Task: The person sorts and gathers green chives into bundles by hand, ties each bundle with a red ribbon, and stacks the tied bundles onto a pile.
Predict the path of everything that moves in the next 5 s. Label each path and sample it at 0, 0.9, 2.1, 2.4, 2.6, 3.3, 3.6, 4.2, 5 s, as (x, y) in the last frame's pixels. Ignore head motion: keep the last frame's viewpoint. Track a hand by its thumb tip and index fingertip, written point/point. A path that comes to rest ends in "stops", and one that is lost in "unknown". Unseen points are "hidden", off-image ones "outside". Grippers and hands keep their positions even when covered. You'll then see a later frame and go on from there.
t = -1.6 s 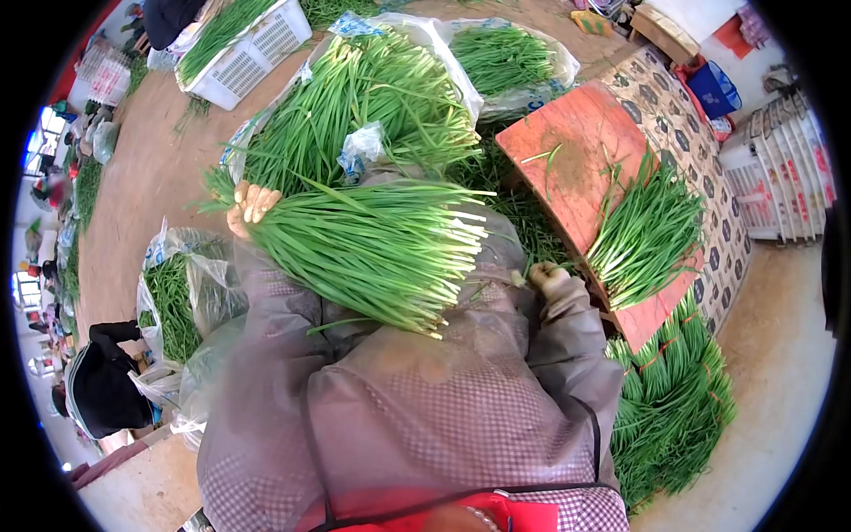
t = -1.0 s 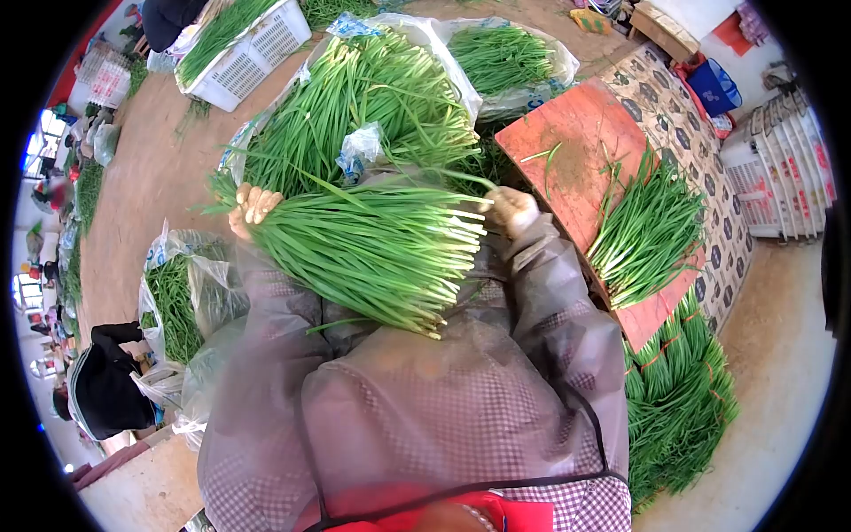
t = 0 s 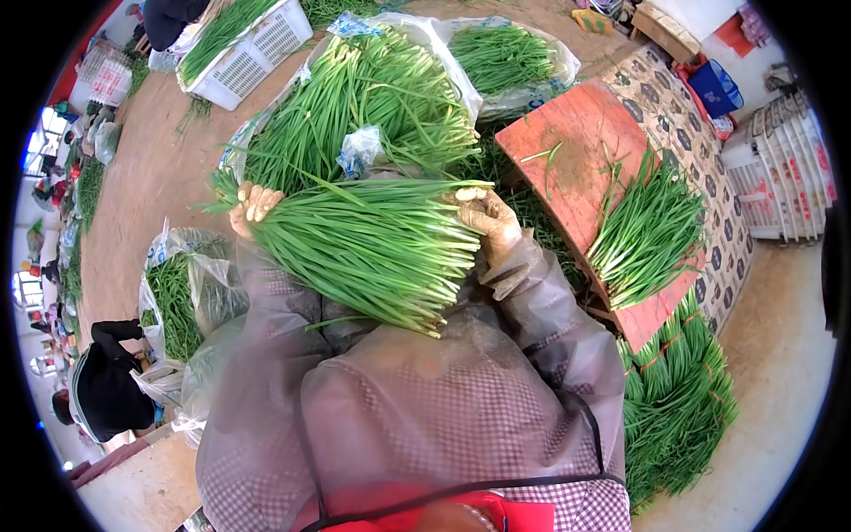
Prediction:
large bunch of green chives: (362, 242) (362, 243) (350, 235) (350, 233) (350, 233) (350, 235) (353, 235) (350, 236) (346, 236)
left hand: (240, 206)/(241, 200) (242, 204)/(243, 197) (218, 195)/(220, 186) (222, 199)/(223, 190) (223, 199)/(226, 191) stops
right hand: (462, 213)/(459, 192) (450, 219)/(447, 212) (480, 235)/(470, 240) (527, 244)/(532, 235) (496, 209)/(485, 201) (491, 219)/(487, 223) (492, 208)/(484, 203) (447, 222)/(452, 216) (424, 211)/(429, 209)

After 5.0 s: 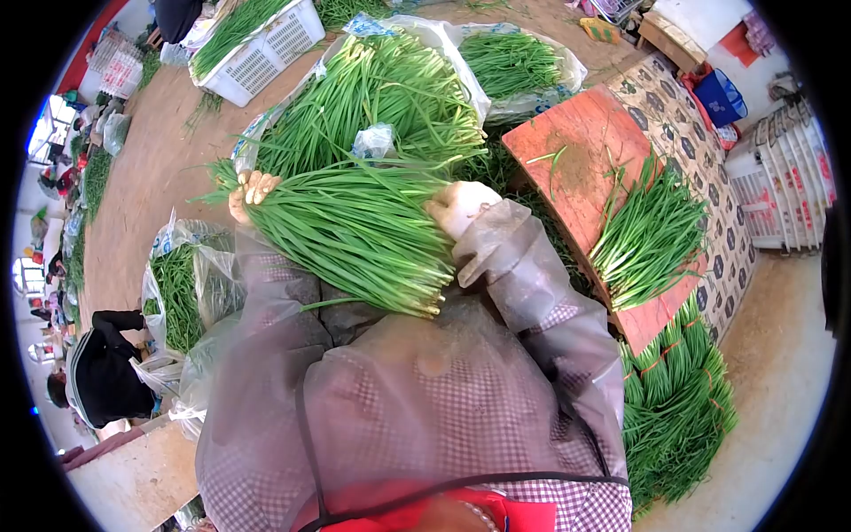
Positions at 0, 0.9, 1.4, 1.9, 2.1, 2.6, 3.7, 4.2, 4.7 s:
large bunch of green chives: (354, 227) (373, 221) (368, 205) (370, 205) (368, 203) (369, 203) (371, 204) (373, 204) (380, 197)
left hand: (238, 190)/(241, 183) (250, 176)/(251, 177) (245, 177)/(248, 186) (248, 178)/(250, 195) (248, 182)/(250, 191) (251, 182)/(252, 191) (257, 180)/(258, 188) (259, 182)/(260, 192) (267, 171)/(267, 184)
right hand: (431, 204)/(436, 204) (486, 226)/(488, 216) (503, 191)/(497, 205) (469, 190)/(469, 195) (510, 203)/(508, 210) (464, 207)/(458, 207) (468, 202)/(465, 216) (448, 181)/(451, 173) (482, 183)/(473, 190)

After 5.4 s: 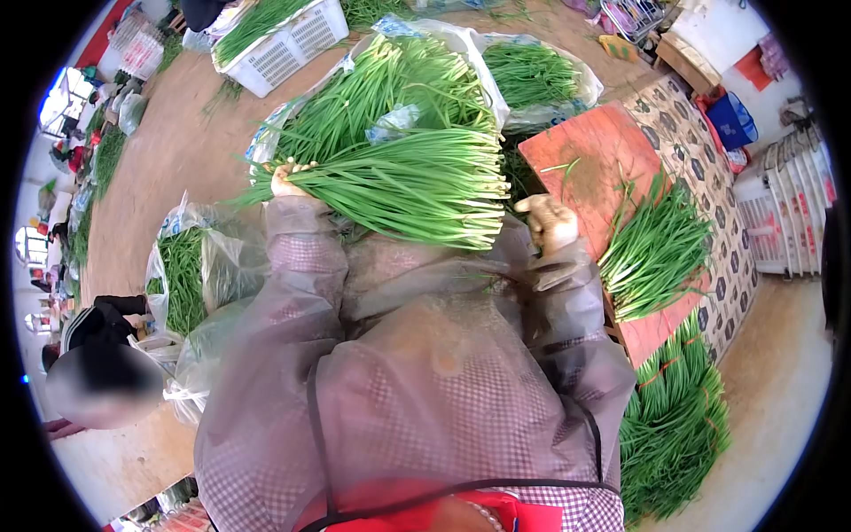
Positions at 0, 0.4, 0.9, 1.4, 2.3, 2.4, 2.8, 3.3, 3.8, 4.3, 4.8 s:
large bunch of green chives: (396, 182) (397, 183) (397, 187) (396, 189) (396, 189) (397, 189) (397, 189) (396, 189) (396, 180) (400, 166) (427, 111)
left hand: (288, 162)/(289, 164) (290, 162)/(290, 163) (289, 164)/(290, 163) (289, 166)/(292, 164) (291, 167)/(294, 169) (292, 167)/(294, 172) (293, 166)/(296, 161) (291, 160)/(294, 156) (289, 139)/(290, 148) (308, 98)/(304, 94) (430, 44)/(427, 29)
right hand: (524, 203)/(517, 211) (476, 218)/(477, 211) (452, 244)/(449, 224) (531, 250)/(524, 249) (488, 236)/(492, 231) (504, 239)/(503, 237) (502, 193)/(494, 191) (479, 179)/(472, 182) (536, 237)/(533, 241) (505, 250)/(515, 252) (413, 211)/(512, 95)

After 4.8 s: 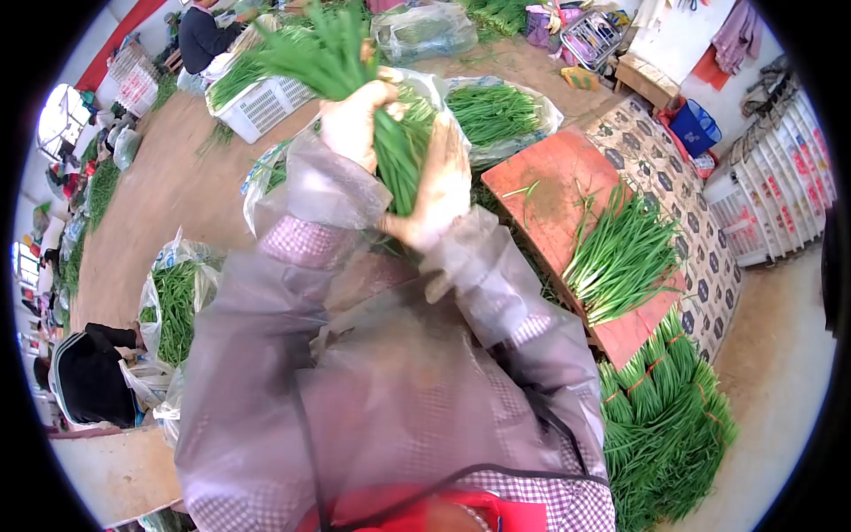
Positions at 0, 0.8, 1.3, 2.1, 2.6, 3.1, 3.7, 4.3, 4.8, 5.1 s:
large bunch of green chives: (388, 136) (390, 173) (357, 194) (351, 194) (348, 199) (342, 203) (344, 210) (342, 210) (328, 200) (365, 145)
left hand: (388, 86)/(386, 75) (389, 97)/(391, 85) (301, 119)/(298, 112) (277, 135)/(274, 130) (262, 142)/(260, 137) (250, 152)/(248, 146) (249, 159)/(247, 154) (243, 162)/(242, 159) (257, 136)/(258, 132) (372, 57)/(379, 53)
right hand: (382, 218)/(449, 118) (407, 186)/(417, 157) (564, 212)/(548, 212) (430, 191)/(448, 174) (495, 241)/(508, 224) (505, 276)/(513, 250) (481, 235)/(482, 232) (481, 235)/(482, 231) (424, 223)/(439, 165) (339, 205)/(407, 90)

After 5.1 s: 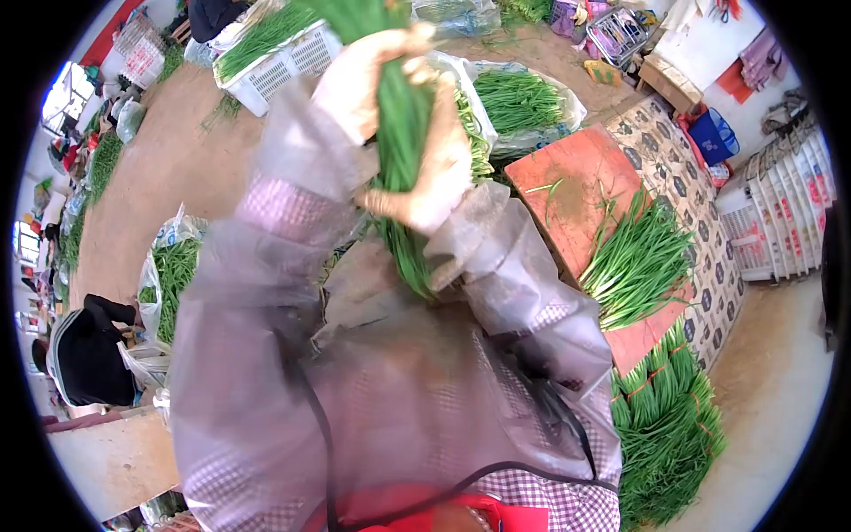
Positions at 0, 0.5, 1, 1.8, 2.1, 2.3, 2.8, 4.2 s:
large bunch of green chives: (403, 140) (571, 164) (607, 186) (615, 224) (616, 232) (611, 234) (616, 245) (635, 249)
left hand: (419, 38)/(426, 34) (595, 50)/(599, 25) (555, 212)/(554, 172) (491, 203)/(503, 194) (554, 201)/(552, 210) (504, 201)/(508, 212) (514, 223)/(524, 212) (403, 232)/(407, 228)
right hand: (367, 203)/(456, 81) (594, 130)/(600, 90) (658, 168)/(655, 129) (702, 225)/(700, 193) (692, 225)/(692, 188) (692, 234)/(693, 202) (700, 243)/(701, 209) (711, 262)/(713, 233)

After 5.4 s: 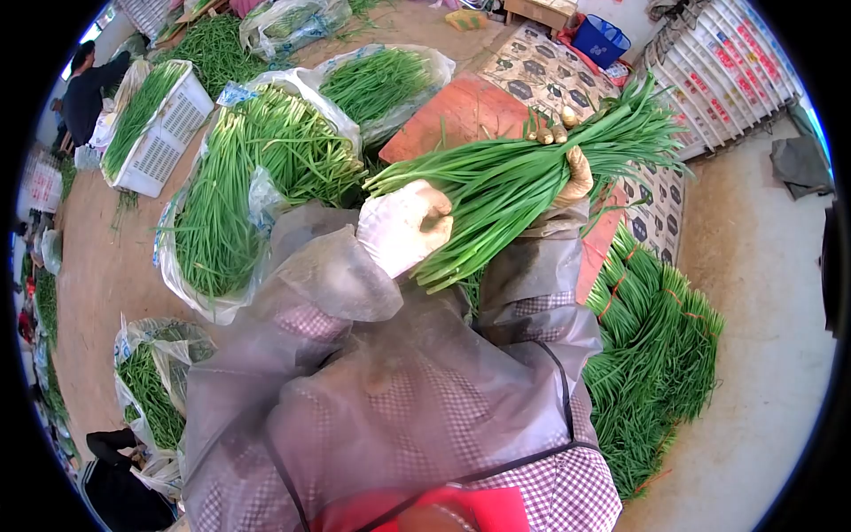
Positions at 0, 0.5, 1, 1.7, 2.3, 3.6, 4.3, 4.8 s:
large bunch of green chives: (516, 186) (507, 195) (520, 190) (523, 193) (532, 195) (514, 226) (551, 212) (502, 194)
left hand: (449, 224)/(443, 209) (445, 217)/(445, 216) (330, 227)/(337, 225) (372, 215)/(379, 231) (302, 208)/(314, 205) (384, 218)/(390, 203) (312, 177)/(313, 181) (378, 156)/(389, 125)
right hand: (577, 152)/(570, 116) (573, 155)/(561, 122) (598, 172)/(592, 148) (608, 210)/(606, 175) (606, 225)/(604, 186) (613, 183)/(603, 129) (646, 182)/(640, 138) (562, 105)/(534, 82)

